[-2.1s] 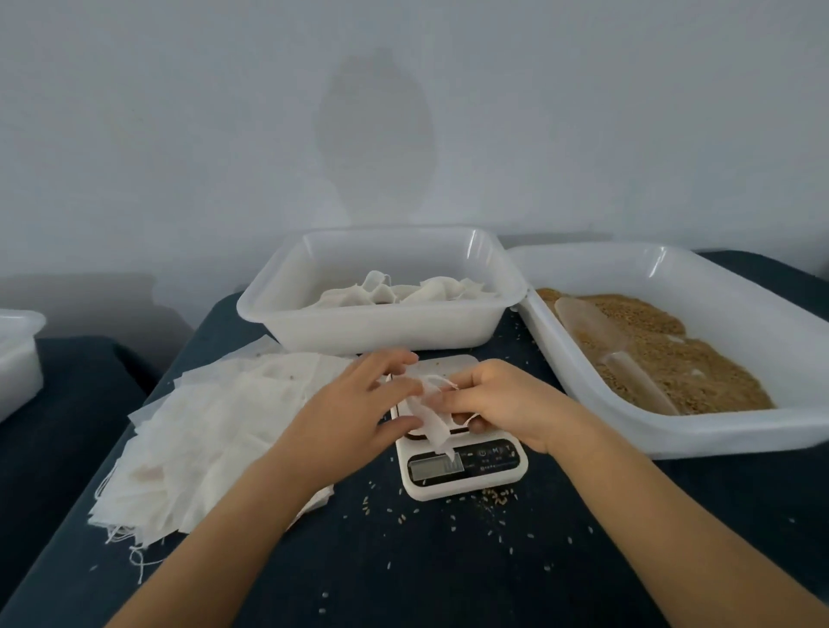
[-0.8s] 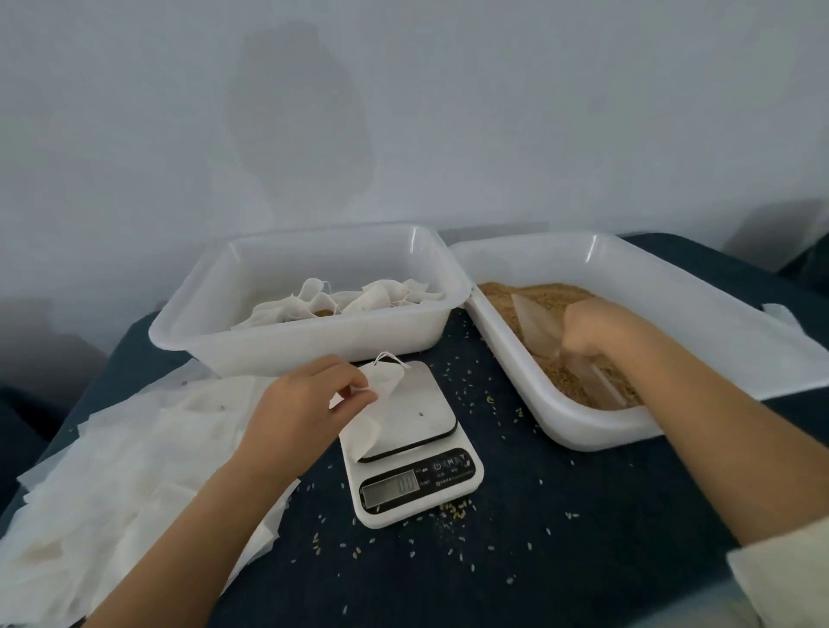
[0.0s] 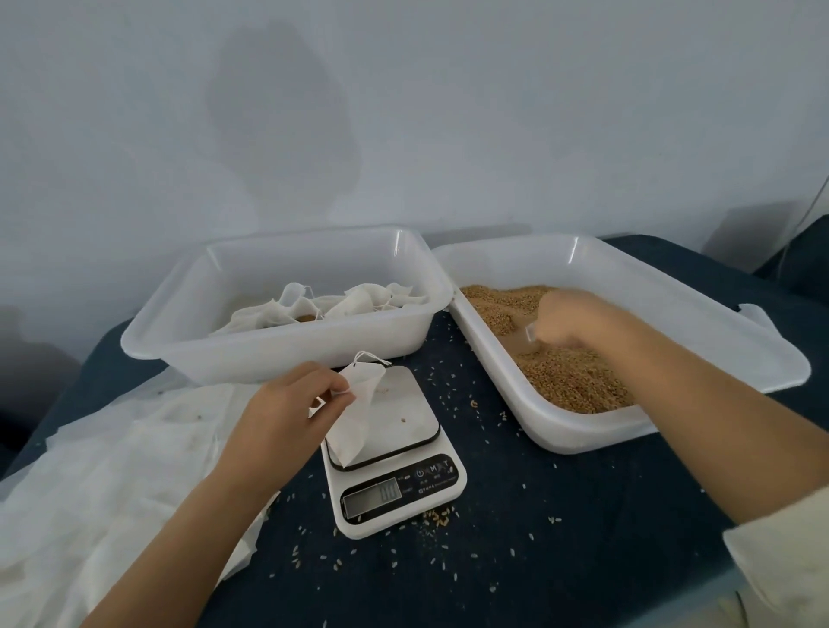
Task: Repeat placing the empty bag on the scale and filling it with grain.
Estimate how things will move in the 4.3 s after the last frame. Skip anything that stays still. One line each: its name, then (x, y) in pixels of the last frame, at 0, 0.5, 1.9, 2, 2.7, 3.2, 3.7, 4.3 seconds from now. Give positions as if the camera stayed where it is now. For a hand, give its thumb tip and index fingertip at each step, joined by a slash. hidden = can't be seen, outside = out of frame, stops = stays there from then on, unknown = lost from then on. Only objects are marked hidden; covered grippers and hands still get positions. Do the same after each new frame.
clear plastic scoop: (528, 337) (541, 322) (432, 337) (424, 359) (414, 372) (406, 367) (405, 361) (386, 353)
white drawstring bag: (352, 413) (346, 408) (337, 402) (337, 404) (319, 430) (310, 444) (328, 437) (329, 433)
left hand: (348, 398)/(347, 399) (333, 395)/(339, 392) (325, 389)/(330, 390) (327, 388)/(329, 390) (339, 405)/(338, 402) (341, 409)/(341, 407) (348, 409)/(347, 406) (337, 410)/(332, 412)
right hand: (539, 330)/(555, 338) (545, 320)/(552, 328) (485, 355)/(454, 324) (473, 369)/(441, 348) (459, 370)/(429, 354) (448, 361)/(432, 333) (446, 350)/(428, 323) (419, 335)/(395, 314)

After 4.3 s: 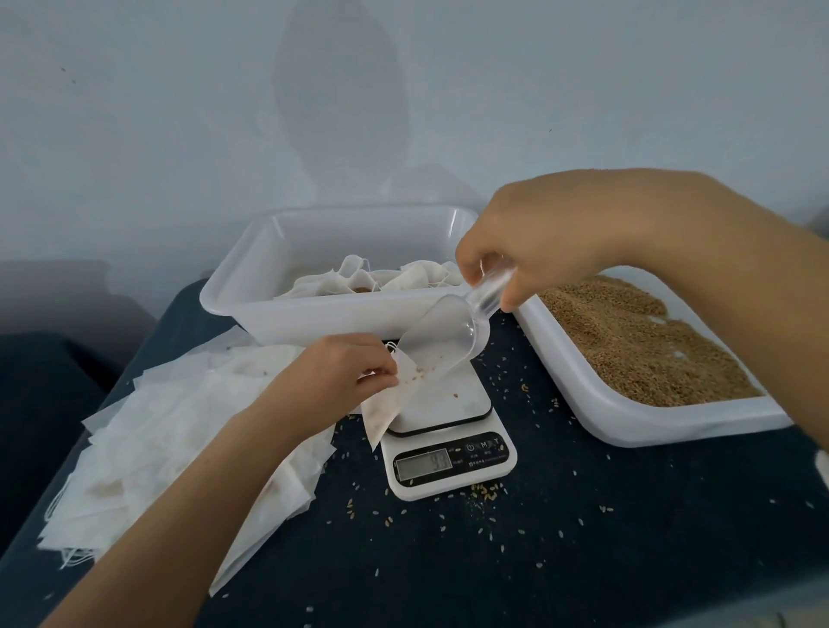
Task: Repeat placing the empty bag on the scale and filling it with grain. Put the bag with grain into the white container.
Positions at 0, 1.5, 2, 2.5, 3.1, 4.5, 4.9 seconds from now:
clear plastic scoop: (457, 324) (592, 332) stops
white drawstring bag: (387, 399) (450, 382) (445, 378) (445, 378) (442, 381) (386, 271) (387, 263)
left hand: (397, 377)/(392, 379) (477, 345)/(482, 331) (351, 386)/(366, 383) (354, 383)/(353, 416) (354, 384)/(351, 419) (267, 399)/(257, 360) (240, 411)/(241, 408)
right hand: (489, 310)/(466, 287) (599, 342)/(611, 338) (496, 363)/(489, 368) (507, 364)/(497, 367) (479, 351)/(481, 380) (396, 260)/(386, 262) (353, 243)/(341, 229)

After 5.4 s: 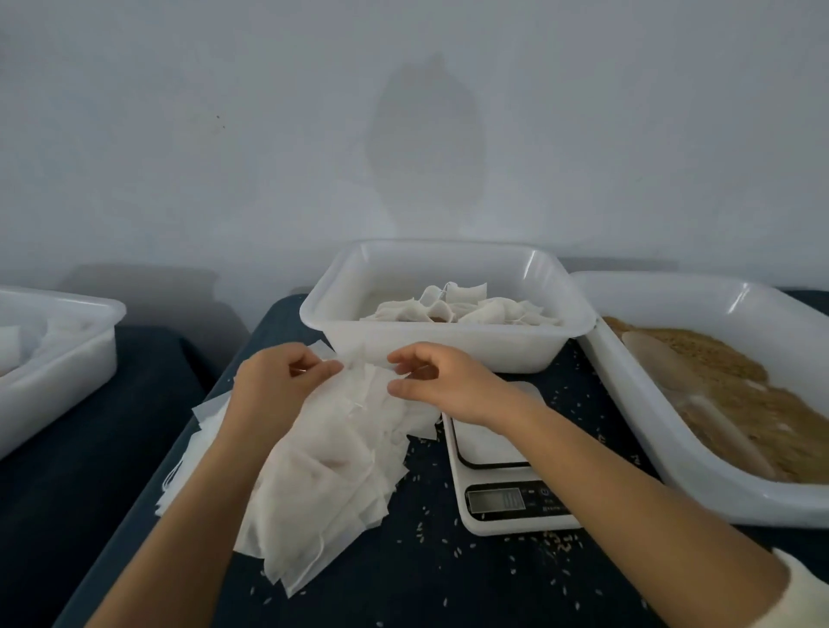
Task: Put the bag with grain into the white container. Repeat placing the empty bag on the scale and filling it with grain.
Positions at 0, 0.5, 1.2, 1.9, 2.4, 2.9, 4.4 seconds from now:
clear plastic scoop: (684, 391) (684, 391) (684, 391) (684, 391) (677, 393) (712, 369) (679, 346)
white drawstring bag: (352, 401) (415, 401) (523, 422) (517, 419) (517, 416) (524, 398) (484, 385)
left hand: (337, 359)/(328, 374) (400, 359)/(399, 376) (513, 435)/(499, 420) (514, 404)/(492, 411) (503, 422)/(513, 417) (513, 400)/(505, 402) (495, 360)/(469, 365)
right hand: (384, 385)/(383, 359) (439, 390)/(437, 395) (513, 384)/(526, 413) (515, 411)/(512, 397) (692, 406)/(727, 411) (754, 369)/(773, 380) (709, 360)/(694, 340)

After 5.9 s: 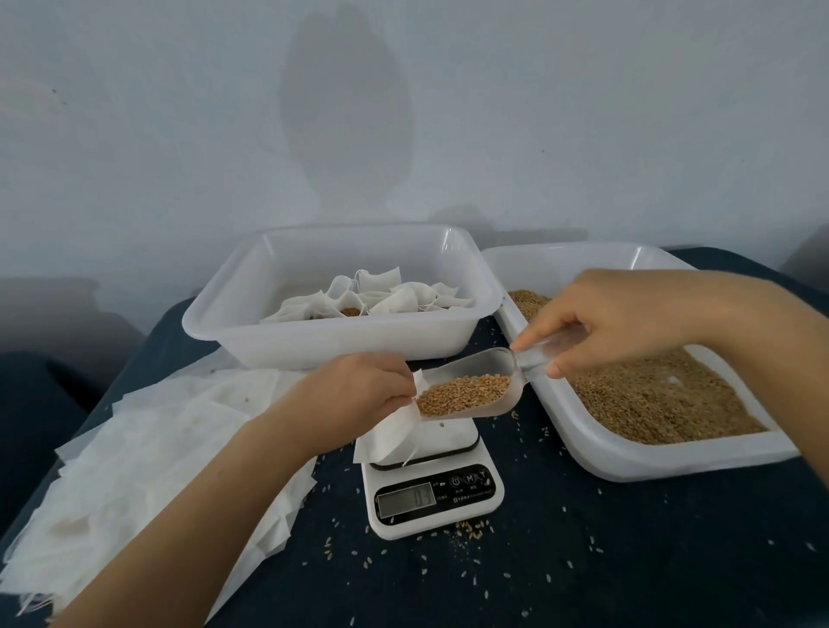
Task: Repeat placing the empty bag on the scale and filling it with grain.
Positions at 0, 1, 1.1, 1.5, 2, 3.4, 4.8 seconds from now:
clear plastic scoop: (492, 375) (484, 369) (483, 368) (480, 368) (481, 365) (602, 357) (593, 365)
white drawstring bag: (392, 430) (390, 431) (390, 432) (389, 432) (388, 432) (414, 416) (412, 409)
left hand: (414, 394)/(416, 392) (410, 401)/(413, 401) (409, 401)/(412, 401) (404, 399)/(406, 401) (403, 399)/(404, 400) (437, 364)/(437, 373) (346, 424)/(356, 427)
right hand: (541, 376)/(499, 360) (533, 364)/(512, 344) (533, 362)/(508, 341) (530, 361)/(509, 341) (530, 355)/(503, 335) (605, 359)/(614, 365) (472, 392)/(464, 392)

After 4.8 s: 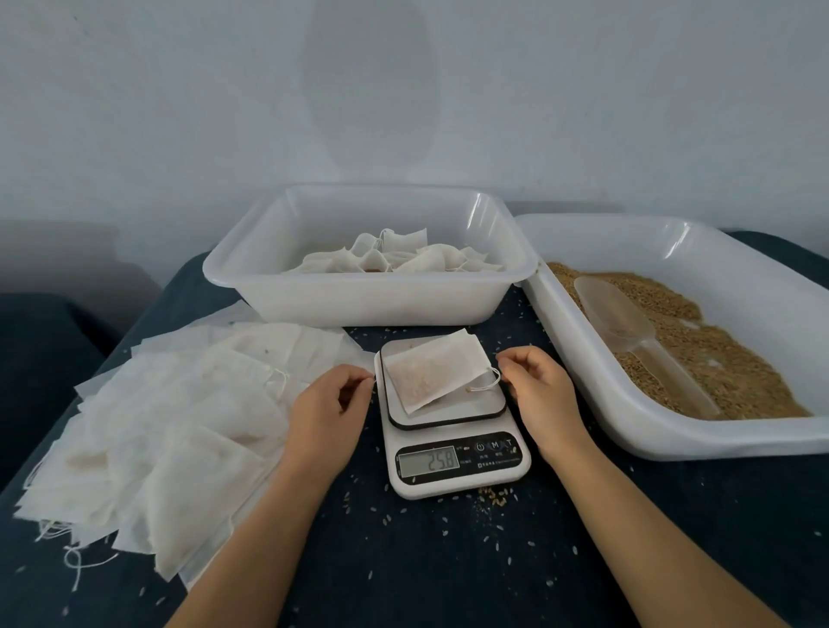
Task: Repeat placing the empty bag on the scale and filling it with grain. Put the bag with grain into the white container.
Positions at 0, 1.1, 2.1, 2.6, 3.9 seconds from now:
white drawstring bag: (437, 370) (417, 370) (468, 221) (461, 234) (480, 234)
left hand: (367, 381)/(378, 384) (377, 387)/(383, 394) (331, 418)/(323, 386) (320, 382)/(319, 378) (433, 399)/(441, 376)
right hand: (499, 359)/(492, 357) (413, 331)/(427, 334) (480, 194)/(464, 197) (475, 227)/(457, 220) (404, 363)/(401, 335)

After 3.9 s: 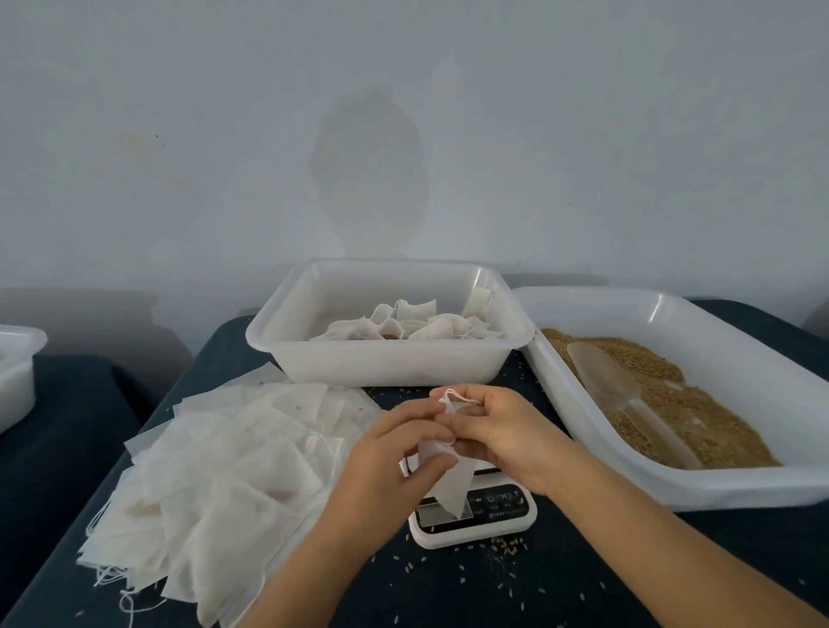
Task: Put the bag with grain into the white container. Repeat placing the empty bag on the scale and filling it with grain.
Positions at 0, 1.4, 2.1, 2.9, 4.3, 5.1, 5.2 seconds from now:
clear plastic scoop: (626, 396) (624, 398) (592, 368) (564, 365) (530, 389) (539, 380) (540, 377)
white drawstring bag: (449, 460) (495, 451) (482, 431) (423, 415) (431, 443) stops
left hand: (453, 451)/(461, 431) (493, 443)/(484, 442) (470, 426)/(473, 422) (422, 394)/(429, 393) (451, 420)/(459, 412) (454, 415)/(462, 408) (452, 412)/(460, 403)
right hand: (428, 420)/(423, 395) (631, 415)/(658, 417) (603, 366)/(616, 380) (623, 385)/(587, 369) (578, 383)/(563, 370) (587, 370)/(573, 355) (589, 365)/(572, 348)

